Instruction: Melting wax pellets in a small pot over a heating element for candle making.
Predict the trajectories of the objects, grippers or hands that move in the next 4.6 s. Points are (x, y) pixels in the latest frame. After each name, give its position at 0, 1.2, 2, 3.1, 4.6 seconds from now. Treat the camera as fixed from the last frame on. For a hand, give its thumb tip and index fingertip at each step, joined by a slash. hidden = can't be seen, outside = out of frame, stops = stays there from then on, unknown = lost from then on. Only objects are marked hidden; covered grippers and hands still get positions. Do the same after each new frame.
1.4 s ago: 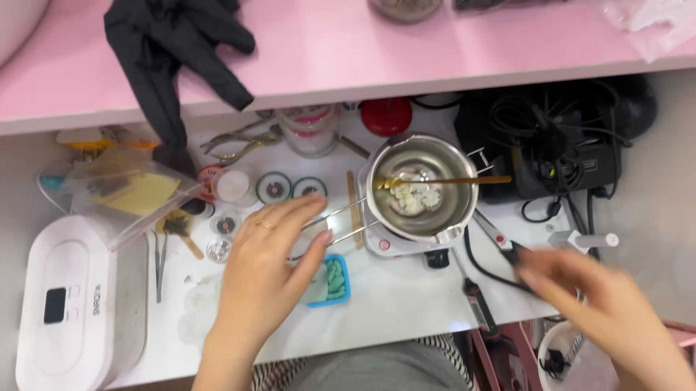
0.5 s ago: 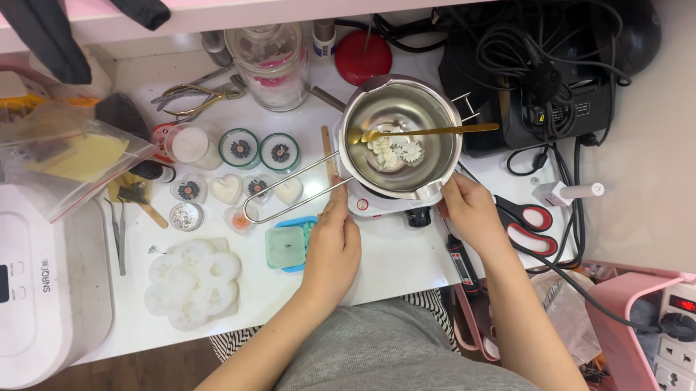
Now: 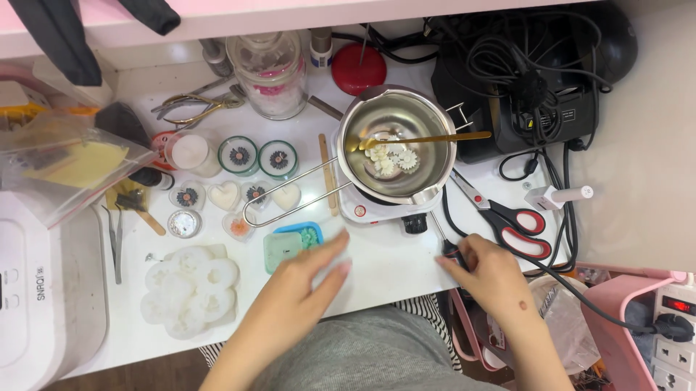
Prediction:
steel melting pot with wire handle: (396, 147) (401, 200) (398, 197) (404, 198) (396, 199)
long gold spoon: (424, 139) (410, 199) (407, 204) (441, 198) (443, 201)
black digital probe thermometer: (454, 255) (414, 308) stops
left hand: (344, 269)/(344, 236) (324, 264)/(310, 226) (330, 265)/(313, 224) (335, 263)/(320, 228) (325, 261)/(313, 228)
right hand: (441, 264)/(465, 258) (467, 168)/(481, 164) (442, 181)/(436, 179) (488, 167)/(480, 179) (492, 167)/(480, 180)

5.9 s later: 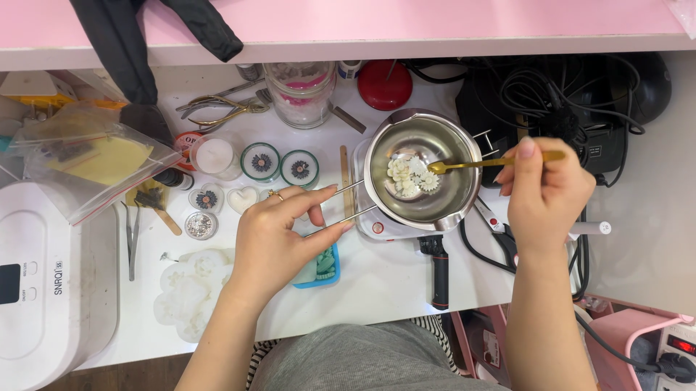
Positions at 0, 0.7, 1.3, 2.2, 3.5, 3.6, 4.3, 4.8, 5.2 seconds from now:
long gold spoon: (495, 162) (487, 171) (482, 161) (481, 195) (482, 157) (480, 151) (480, 167) (471, 149) (478, 144)
right hand: (527, 144)/(517, 155) (519, 159)/(506, 167) (513, 141)/(500, 154) (518, 178)/(504, 187) (511, 151)/(503, 152) (512, 138)/(504, 142) (514, 143)/(506, 151) (504, 134)/(495, 139) (511, 125)/(501, 133)

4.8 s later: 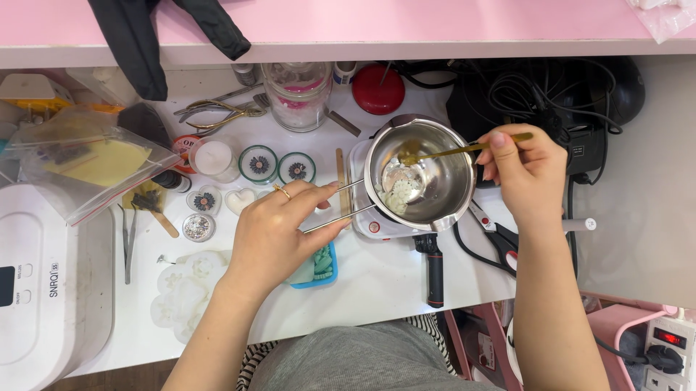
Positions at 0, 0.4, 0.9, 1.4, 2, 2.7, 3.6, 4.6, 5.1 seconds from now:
long gold spoon: (465, 149) (472, 144) (457, 139) (476, 142) (487, 157) (474, 169) (480, 194) (428, 219) (470, 183)
right hand: (496, 133)/(488, 138) (503, 125)/(493, 133) (483, 120)/(475, 128) (503, 121)/(495, 130) (515, 134)/(505, 149) (500, 146)/(491, 154) (506, 191)/(498, 191) (426, 242)/(434, 231) (489, 181)/(482, 179)

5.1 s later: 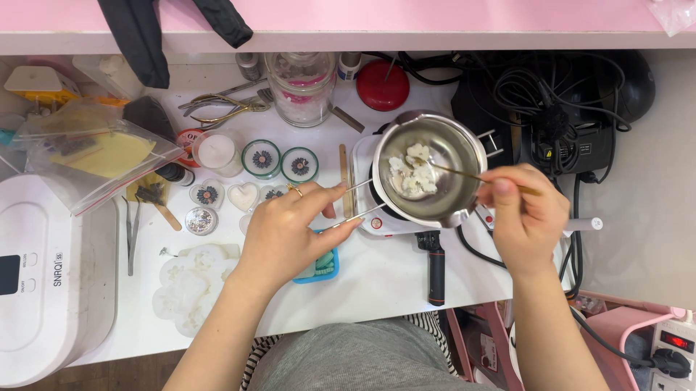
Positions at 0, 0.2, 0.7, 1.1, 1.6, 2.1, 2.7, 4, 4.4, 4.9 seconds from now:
long gold spoon: (477, 178) (459, 191) (475, 187) (476, 191) (490, 179) (441, 195) (443, 198) (457, 213) (450, 210) (485, 192)
left hand: (353, 222)/(344, 189) (354, 224)/(345, 192) (355, 224)/(344, 193) (356, 225)/(345, 192) (357, 224)/(344, 190) (335, 219)/(321, 166) (253, 223)/(270, 216) (352, 242)/(334, 195) (353, 218)/(340, 180) (353, 215)/(340, 177)
right hand: (496, 176)/(489, 174) (471, 183)/(462, 186) (496, 184)/(484, 186) (498, 184)/(488, 188) (513, 174)/(503, 182) (449, 221)/(450, 205) (458, 232)/(461, 207) (471, 219)/(476, 219) (458, 222)/(462, 221) (503, 185)/(496, 186)

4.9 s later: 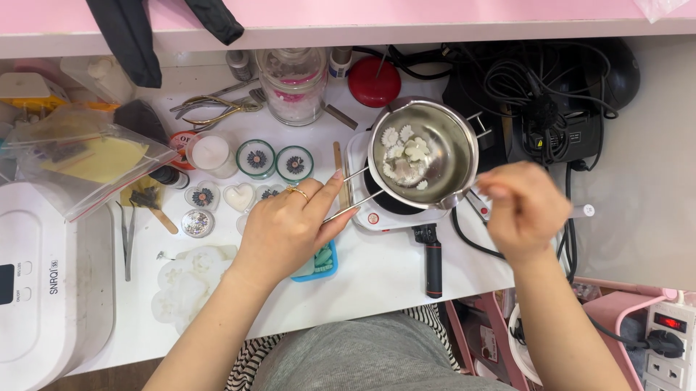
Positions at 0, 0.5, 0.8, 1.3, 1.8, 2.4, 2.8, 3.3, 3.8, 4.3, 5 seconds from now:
long gold spoon: (478, 185) (461, 160) (493, 158) (479, 173) (480, 164) (467, 173) (463, 174) (469, 177) (467, 175) (455, 185) (491, 179)
right hand: (496, 176)/(488, 178) (467, 152)/(461, 152) (518, 153)/(509, 158) (493, 165)/(491, 170) (501, 167)/(498, 171) (483, 175)/(483, 175) (474, 179)/(478, 179) (489, 181)/(493, 182) (480, 183)/(485, 182) (462, 188)/(467, 187) (517, 175)/(510, 182)

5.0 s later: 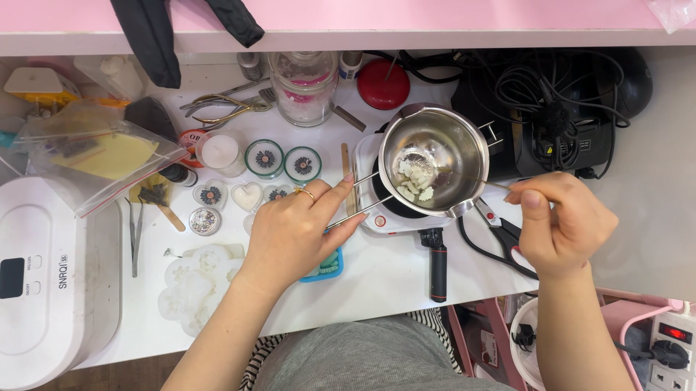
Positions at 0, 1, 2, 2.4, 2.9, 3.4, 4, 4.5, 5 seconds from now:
long gold spoon: (502, 186) (491, 187) (469, 183) (469, 173) (453, 185) (453, 187) (460, 183) (460, 187) (471, 188)
right hand: (530, 182)/(521, 189) (508, 186)/(508, 189) (485, 176)/(483, 178) (491, 167)/(487, 172) (466, 182)/(467, 183) (462, 186)/(461, 186) (480, 180)/(478, 181) (476, 188)/(477, 188) (483, 183)/(487, 185)

